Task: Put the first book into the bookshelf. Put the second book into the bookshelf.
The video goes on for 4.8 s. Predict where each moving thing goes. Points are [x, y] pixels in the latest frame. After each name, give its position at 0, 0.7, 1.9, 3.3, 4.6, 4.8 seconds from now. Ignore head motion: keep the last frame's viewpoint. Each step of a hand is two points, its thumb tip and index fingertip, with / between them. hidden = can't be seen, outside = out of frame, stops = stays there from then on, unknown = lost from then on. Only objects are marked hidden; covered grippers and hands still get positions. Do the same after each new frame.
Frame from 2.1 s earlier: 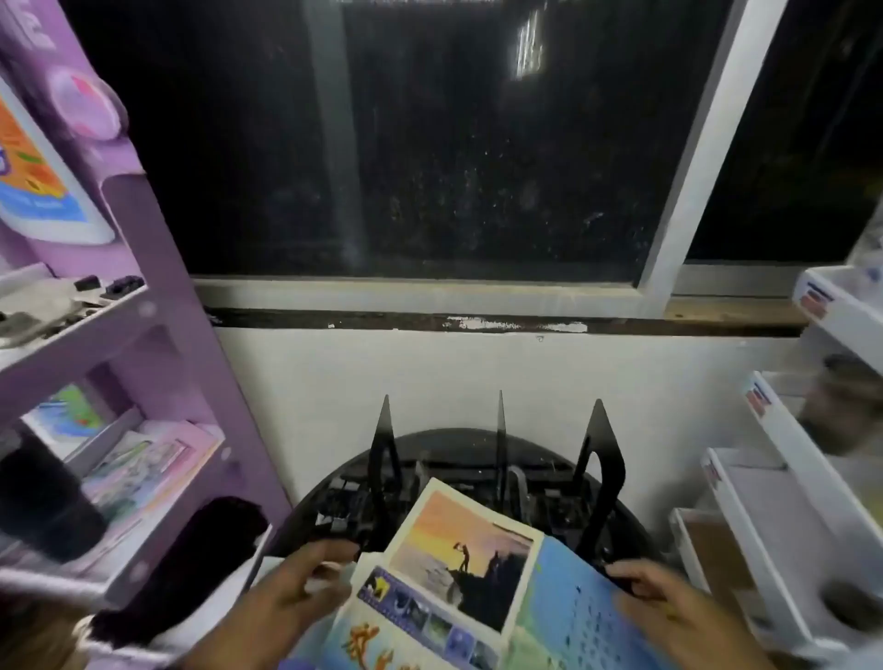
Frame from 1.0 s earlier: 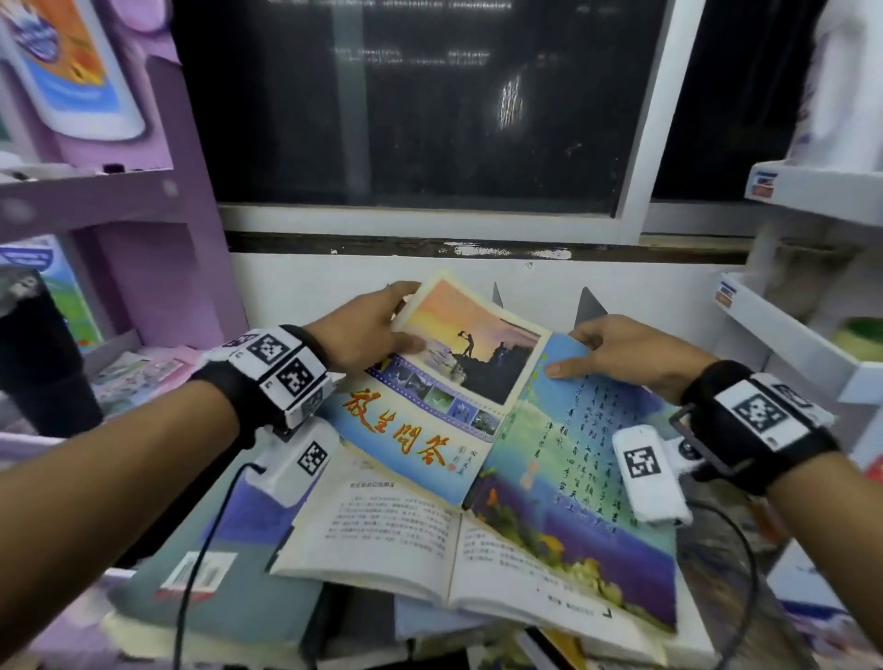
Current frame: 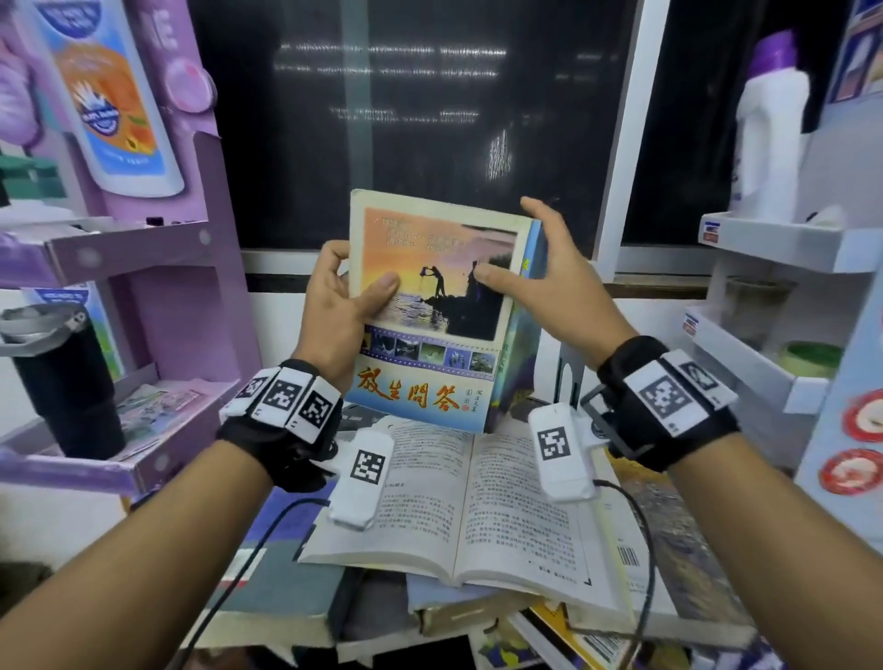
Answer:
blue book with sunset cover: [435, 315] [439, 322] [444, 311] [397, 364] [397, 357] [397, 357]
left hand: [395, 277]/[371, 258] [407, 269]/[398, 236] [382, 298]/[385, 284] [381, 345]/[390, 326] [379, 377]/[382, 376] [399, 393]/[403, 395]
right hand: [476, 264]/[519, 198] [463, 260]/[489, 207] [469, 250]/[460, 224] [391, 326]/[397, 312] [406, 351]/[416, 343] [454, 384]/[463, 379]

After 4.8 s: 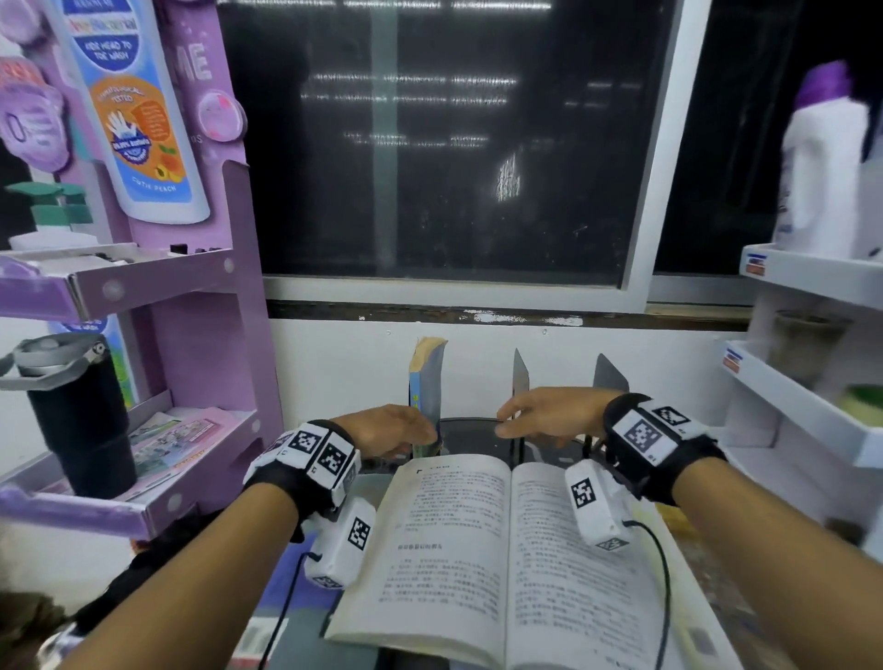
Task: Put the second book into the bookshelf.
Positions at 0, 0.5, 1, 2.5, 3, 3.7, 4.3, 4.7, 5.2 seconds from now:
pale yellow paperback: [508, 560] [501, 556] [500, 561] [501, 431] [497, 428] [470, 434] [461, 432] [466, 443] [488, 423]
left hand: [432, 437]/[435, 439] [462, 482]/[448, 465] [449, 473]/[434, 451] [440, 342]/[433, 320] [480, 312]/[479, 307] [459, 327]/[462, 309] [420, 339]/[430, 322] [435, 326]/[437, 323] [430, 322]/[435, 314]
right hand: [493, 430]/[499, 422] [560, 513]/[567, 493] [557, 496]/[555, 469] [567, 345]/[574, 308] [516, 341]/[530, 320] [477, 381]/[497, 340] [496, 379]/[503, 339] [502, 396]/[482, 348] [516, 355]/[502, 329]

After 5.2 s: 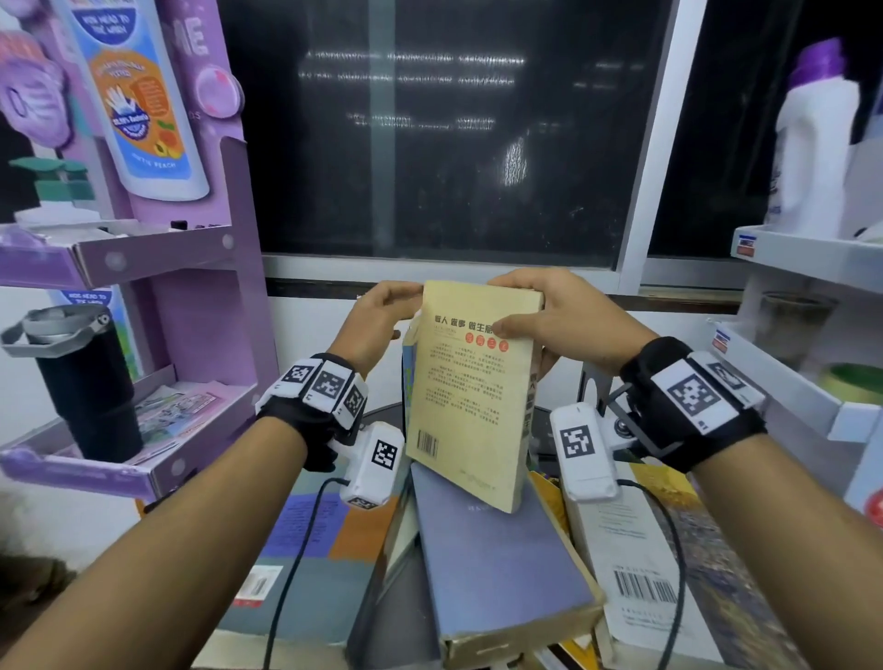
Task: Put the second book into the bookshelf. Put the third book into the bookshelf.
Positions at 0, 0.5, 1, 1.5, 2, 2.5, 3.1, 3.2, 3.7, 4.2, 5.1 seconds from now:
pale yellow paperback: [472, 391] [449, 322] [420, 336] [400, 344] [395, 343] [395, 347] [397, 351] [398, 353] [368, 375] stops
gray-green book with purple and orange blocks: [320, 546] [320, 546] [320, 546] [320, 546] [320, 546] [320, 546] [320, 546] [320, 546] [320, 546] [252, 560] [251, 538]
left hand: [418, 294]/[424, 287] [415, 321]/[416, 315] [408, 339]/[414, 329] [413, 336]/[414, 330] [412, 335]/[413, 331] [412, 336]/[413, 332] [409, 345]/[407, 332] [408, 346]/[403, 333] [367, 387]/[358, 380] [321, 455]/[313, 457] [295, 489]/[294, 488]
right hand: [497, 325]/[485, 300] [484, 297]/[480, 277] [446, 328]/[451, 303] [422, 345]/[425, 332] [411, 369]/[419, 341] [408, 380]/[425, 332] [409, 381]/[429, 339] [412, 380]/[432, 337] [403, 398]/[432, 361] [358, 461]/[399, 426] [373, 480]/[402, 461]

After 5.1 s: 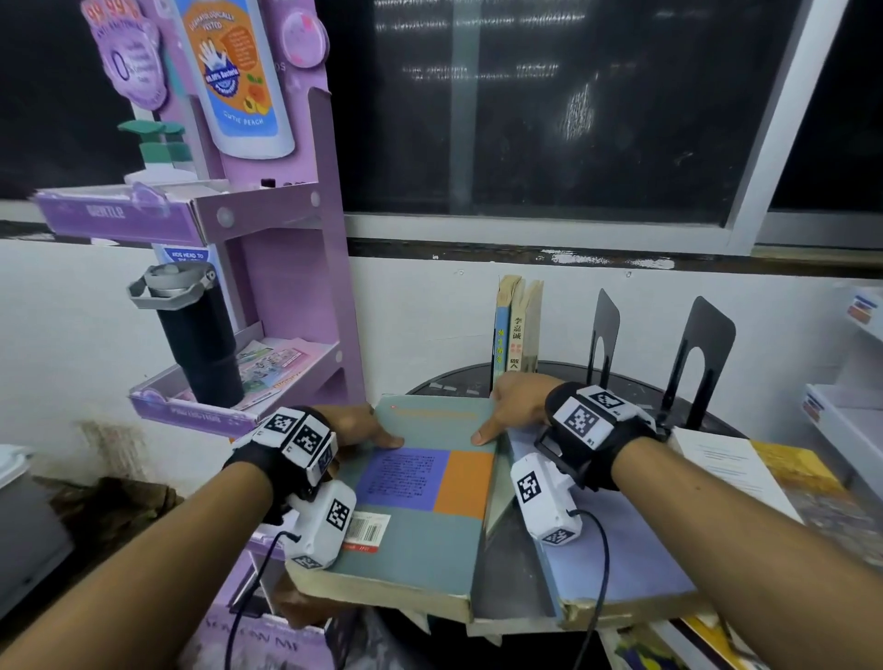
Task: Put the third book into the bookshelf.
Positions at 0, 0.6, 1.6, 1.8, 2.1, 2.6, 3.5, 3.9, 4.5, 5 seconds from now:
gray-green book with purple and orange blocks: [414, 490] [413, 434] [429, 405] [442, 381] [499, 338] [615, 346] [590, 320] [569, 315] [541, 338] [536, 348]
left hand: [395, 443]/[394, 443] [390, 394]/[394, 369] [392, 325]/[370, 278] [414, 301]/[391, 247] [457, 245]/[452, 201] [522, 273]/[511, 253] [530, 308]/[515, 292] stops
right hand: [470, 440]/[495, 423] [466, 381]/[473, 328] [473, 352]/[464, 288] [487, 327]/[473, 258] [551, 269]/[541, 203] [636, 252]/[646, 199] [596, 244]/[615, 215] [576, 256]/[589, 236] [538, 289]/[550, 273] [517, 282]/[542, 277]

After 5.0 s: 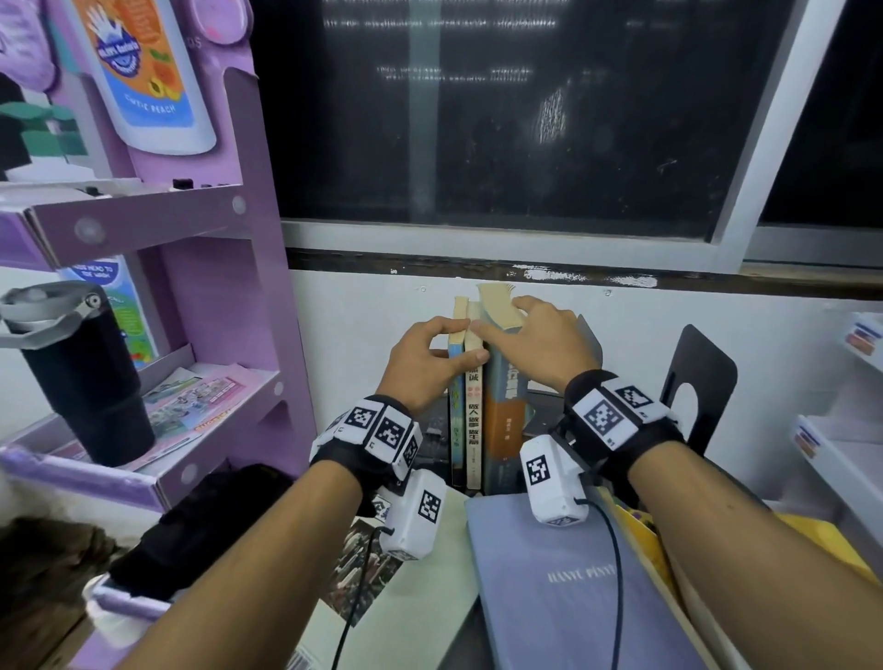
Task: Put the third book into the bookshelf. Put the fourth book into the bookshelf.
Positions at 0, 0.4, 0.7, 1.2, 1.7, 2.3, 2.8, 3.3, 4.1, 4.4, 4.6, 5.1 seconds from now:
gray-green book with purple and orange blocks: [504, 394] [502, 396] [501, 395] [496, 395] [505, 401] [584, 421] stops
thick lavender dictionary: [573, 591] [573, 591] [573, 591] [573, 591] [573, 591] [573, 591] [563, 582] [557, 579] [575, 482] [583, 490] [579, 485] [586, 506]
left hand: [490, 349]/[474, 326] [482, 350]/[470, 325] [478, 348]/[467, 326] [478, 348]/[468, 326] [474, 361]/[467, 331] [500, 464]/[481, 474] [531, 541]/[485, 515] [537, 559]/[501, 520] [626, 489]/[546, 402] [659, 418]/[602, 417] [577, 378]/[590, 409] [566, 393]/[582, 398]
right hand: [480, 315]/[512, 305] [485, 388]/[503, 310] [477, 385]/[498, 309] [474, 382]/[495, 310] [482, 390]/[510, 306] [560, 494]/[587, 450] [567, 576]/[600, 529] [591, 582]/[604, 508] [621, 498]/[631, 358] [645, 496]/[657, 370] [637, 473]/[693, 375] [626, 423]/[640, 396]

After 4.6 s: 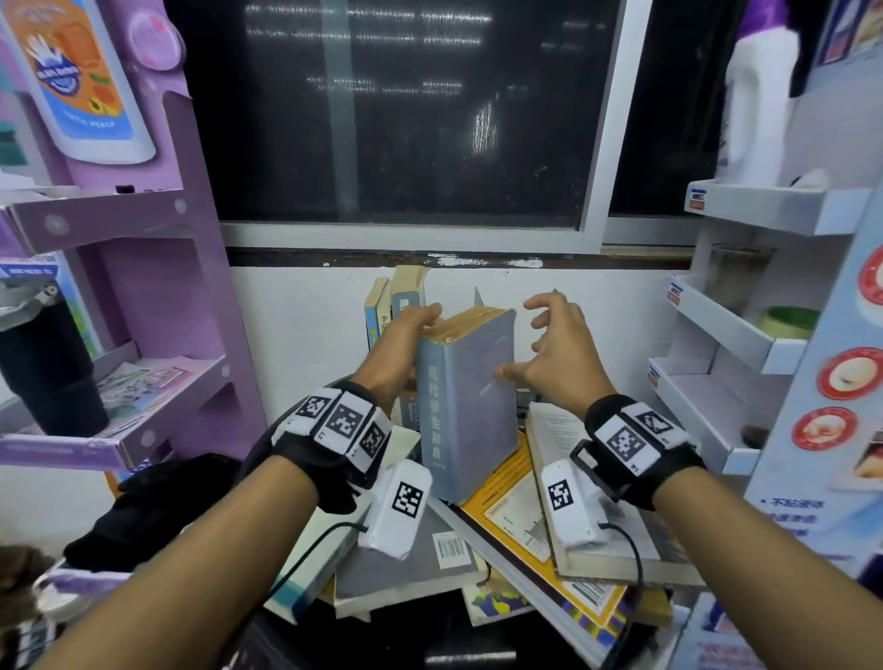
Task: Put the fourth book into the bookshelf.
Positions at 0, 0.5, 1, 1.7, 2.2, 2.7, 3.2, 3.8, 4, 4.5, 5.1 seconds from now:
thick lavender dictionary: [466, 401] [468, 410] [486, 410] [492, 412] [493, 408] [483, 376] [465, 361] [449, 358] [444, 361] [445, 369] [439, 368]
left hand: [436, 304]/[448, 326] [432, 317]/[447, 323] [474, 311]/[464, 313] [482, 323]/[477, 314] [480, 317]/[486, 303] [431, 268]/[436, 257] [434, 284]/[416, 278] [422, 295]/[409, 281] stops
right hand: [487, 371]/[521, 306] [457, 322]/[478, 315] [457, 349]/[490, 307] [481, 364]/[487, 318] [483, 375]/[503, 324] [484, 341]/[494, 306] [460, 326]/[473, 307] [440, 322]/[455, 309] [428, 319]/[449, 312] [415, 349]/[437, 327] [414, 357]/[443, 310]

